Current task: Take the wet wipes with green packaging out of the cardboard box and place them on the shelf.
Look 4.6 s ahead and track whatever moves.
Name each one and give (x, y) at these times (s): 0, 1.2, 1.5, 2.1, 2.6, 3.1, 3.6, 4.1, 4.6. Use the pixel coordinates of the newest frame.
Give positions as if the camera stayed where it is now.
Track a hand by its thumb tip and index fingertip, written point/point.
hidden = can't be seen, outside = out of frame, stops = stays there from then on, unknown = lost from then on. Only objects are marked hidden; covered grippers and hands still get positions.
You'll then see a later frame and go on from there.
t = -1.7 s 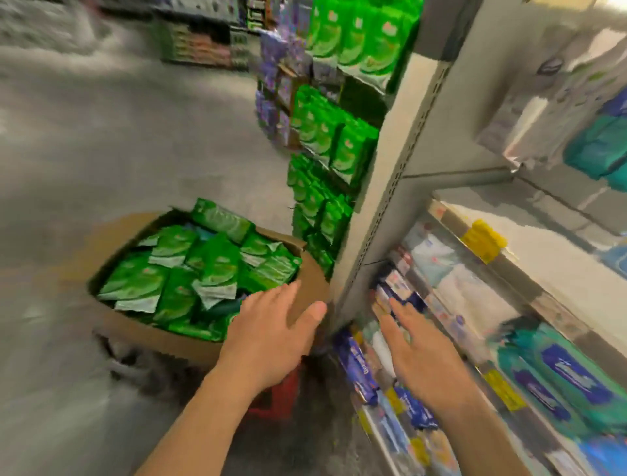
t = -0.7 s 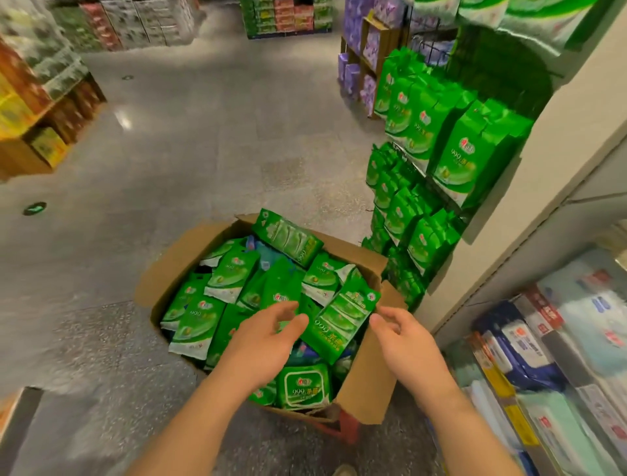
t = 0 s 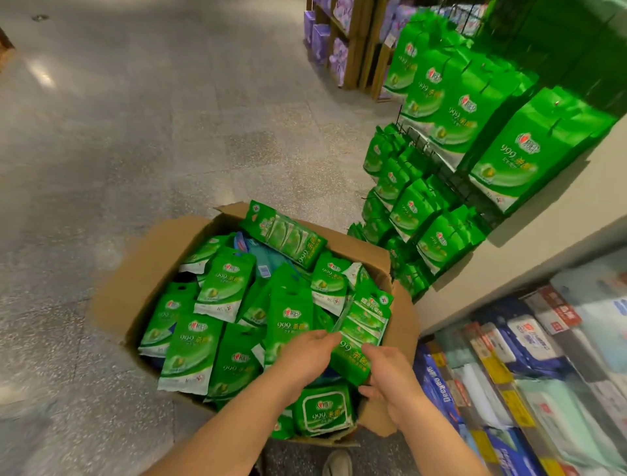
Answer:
long green wet wipe multipack: (361, 330) (278, 299) (229, 288) (193, 294) (188, 291) (189, 306) (250, 313) (327, 376) outside
long green wet wipe multipack: (283, 235) (283, 235) (283, 235) (280, 231) (278, 233) (290, 219) (289, 275) (382, 388) outside
left hand: (340, 330)/(336, 330) (270, 289)/(267, 285) (218, 283)/(214, 276) (182, 283)/(188, 279) (179, 282)/(181, 277) (174, 303)/(182, 290) (230, 289)/(253, 289) (356, 387)/(351, 355) outside
right hand: (359, 347)/(361, 351) (281, 326)/(290, 302) (262, 297)/(263, 284) (291, 251)/(307, 225) (286, 250)/(297, 234) (293, 244)/(308, 226) (275, 304)/(289, 295) (375, 425)/(392, 402) outside

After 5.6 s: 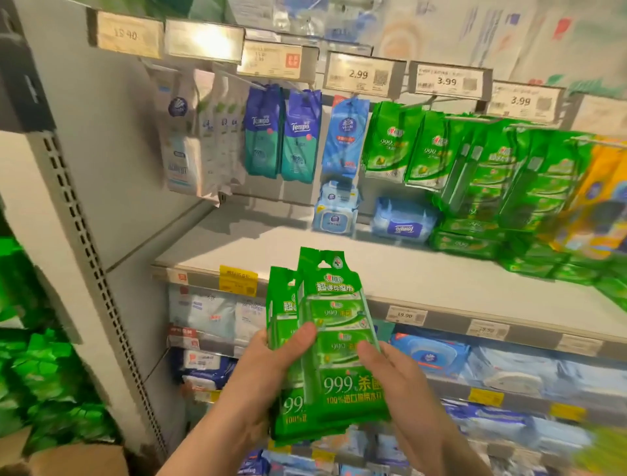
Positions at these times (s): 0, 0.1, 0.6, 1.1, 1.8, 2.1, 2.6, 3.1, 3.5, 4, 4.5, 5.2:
long green wet wipe multipack: (285, 353) (291, 318) (375, 273) (458, 263) (463, 252) (457, 249) (448, 248) (482, 246) (539, 246) (604, 235) outside outside
long green wet wipe multipack: (338, 339) (343, 316) (419, 278) (536, 231) (556, 192) (543, 192) (507, 180) (513, 176) stops
left hand: (319, 328)/(309, 323) (325, 304)/(314, 301) (397, 277)/(389, 276) (453, 263)/(441, 260) (458, 253)/(439, 248) (451, 251)/(434, 247) (444, 251)/(424, 246) (470, 252)/(453, 240) (520, 253)/(504, 240) (557, 254)/(547, 239) (583, 254)/(573, 223) (586, 246)/(582, 219)
right hand: (356, 343)/(342, 347) (362, 324)/(349, 326) (439, 270)/(418, 283) (558, 244)/(534, 250) (577, 210)/(553, 207) (561, 210)/(538, 207) (513, 199)/(521, 214) (513, 216)/(499, 226) (542, 253)/(508, 263) (596, 267)/(577, 263) outside (623, 238)/(597, 237)

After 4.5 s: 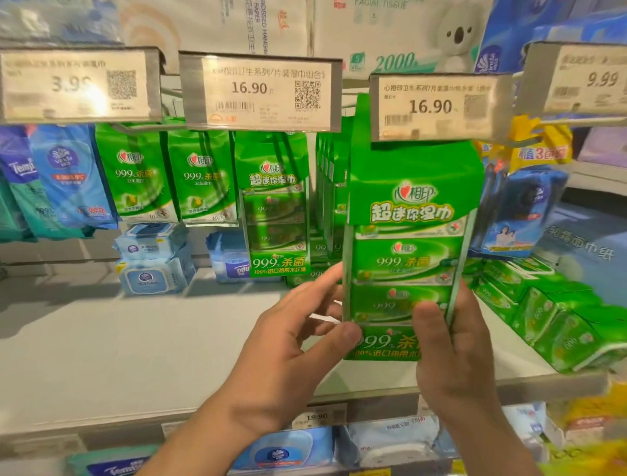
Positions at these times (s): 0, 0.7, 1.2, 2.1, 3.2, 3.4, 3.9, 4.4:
long green wet wipe multipack: (407, 245) (406, 234) (374, 210) (334, 223) hidden hidden hidden hidden
left hand: (355, 321)/(351, 264) (367, 301)/(366, 253) (354, 256)/(350, 249) (151, 447)/(145, 389) unknown
right hand: (424, 297)/(409, 275) (421, 274)/(398, 273) (389, 235)/(377, 250) (264, 350)/(249, 360) unknown

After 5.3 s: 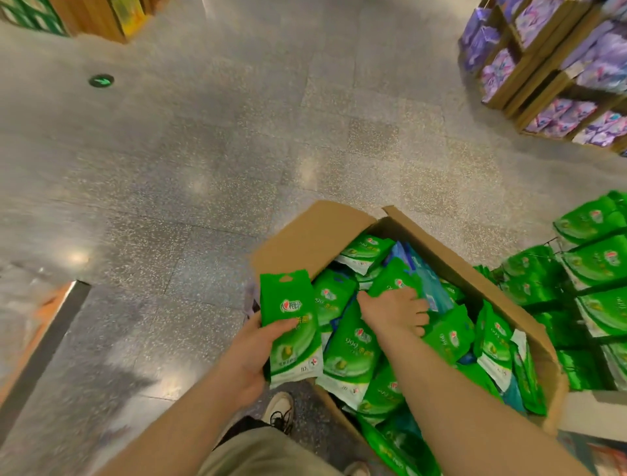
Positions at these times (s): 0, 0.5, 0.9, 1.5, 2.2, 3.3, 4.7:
green and white wet wipe packs: (291, 327) (309, 336) (317, 344) (327, 341) (373, 326) (359, 342) (361, 358)
green and white wet wipe pack: (351, 355) (359, 340) (362, 356) (374, 358) (363, 387) hidden hidden
green and white wet wipe pack: hidden (473, 407) (473, 407) (473, 407) (473, 407) (473, 407) (485, 397)
left hand: (298, 326)/(298, 312) (316, 334)/(321, 330) (329, 346)/(330, 339) (339, 349)/(347, 354) (386, 322)/(371, 311) (371, 344)/(364, 328) (373, 354)/(363, 333)
right hand: (359, 290)/(409, 298) (350, 340)/(381, 336) (352, 361)/(392, 364) (374, 353)/(366, 366) (381, 336)/(383, 333) (492, 328)/(531, 352) (449, 367)/(450, 382)

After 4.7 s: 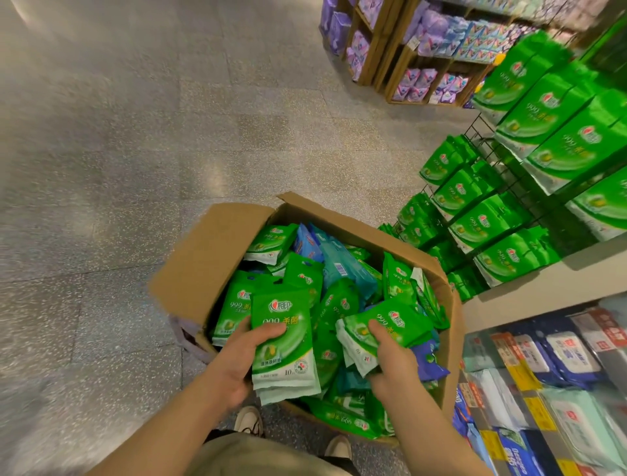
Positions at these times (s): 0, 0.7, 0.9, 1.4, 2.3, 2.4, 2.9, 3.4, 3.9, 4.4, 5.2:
green and white wet wipe packs: (283, 342) (269, 338) (264, 326) (266, 321) (266, 326) (265, 326) (343, 324) outside outside outside outside
green and white wet wipe pack: (384, 332) (293, 313) (288, 315) (260, 310) (266, 315) (266, 316) (379, 329) hidden hidden hidden hidden
green and white wet wipe pack: hidden hidden hidden (317, 365) (309, 363) (311, 352) (421, 350) outside outside hidden hidden
left hand: (291, 333)/(283, 318) (278, 283)/(295, 293) (282, 296)/(298, 294) (247, 298)/(269, 293) (250, 304)/(271, 299) (251, 304)/(272, 301) (331, 300)/(348, 301) outside outside outside outside
right hand: (363, 318)/(371, 330) (283, 320)/(297, 287) (278, 326)/(296, 282) (332, 363)/(342, 377) (293, 387)/(302, 365) (299, 376)/(302, 360) (429, 345)/(422, 337) outside outside unknown

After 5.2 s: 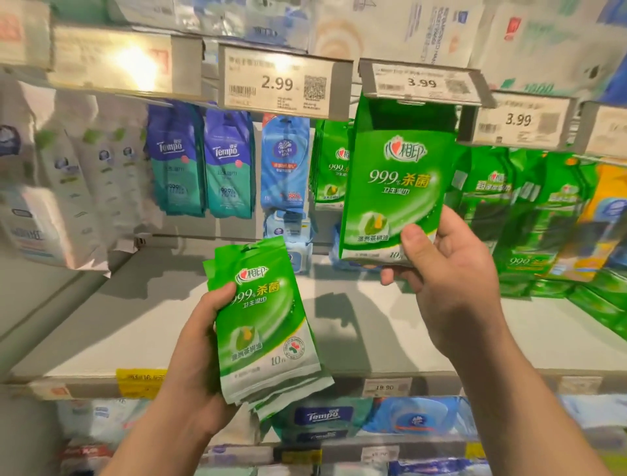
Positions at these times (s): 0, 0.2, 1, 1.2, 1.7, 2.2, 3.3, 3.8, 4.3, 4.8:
green and white wet wipe packs: (265, 326) (272, 324) (278, 325) (281, 330) (287, 332) (320, 328) (330, 313) (332, 321) (327, 324) (323, 325)
green and white wet wipe pack: (263, 319) (269, 318) (275, 319) (279, 323) (284, 325) (320, 312) (453, 223) (478, 212) (444, 201) (413, 178)
green and white wet wipe pack: (396, 182) (394, 184) (356, 175) (351, 170) stops
left hand: (239, 284)/(269, 285) (246, 283)/(277, 286) (251, 285)/(281, 286) (257, 289)/(285, 290) (262, 289)/(290, 293) (295, 276)/(324, 282) (329, 287)/(339, 285) (334, 294)/(342, 296) (324, 296)/(337, 299) (321, 297)/(333, 300)
right hand: (404, 228)/(393, 210) (404, 228)/(392, 213) (365, 199)/(370, 203) (362, 189)/(371, 193) (376, 217)/(366, 224) (338, 278)/(353, 313) (481, 239)/(484, 235) (510, 226)/(507, 222) (470, 216)/(466, 218) (435, 188)/(425, 205)

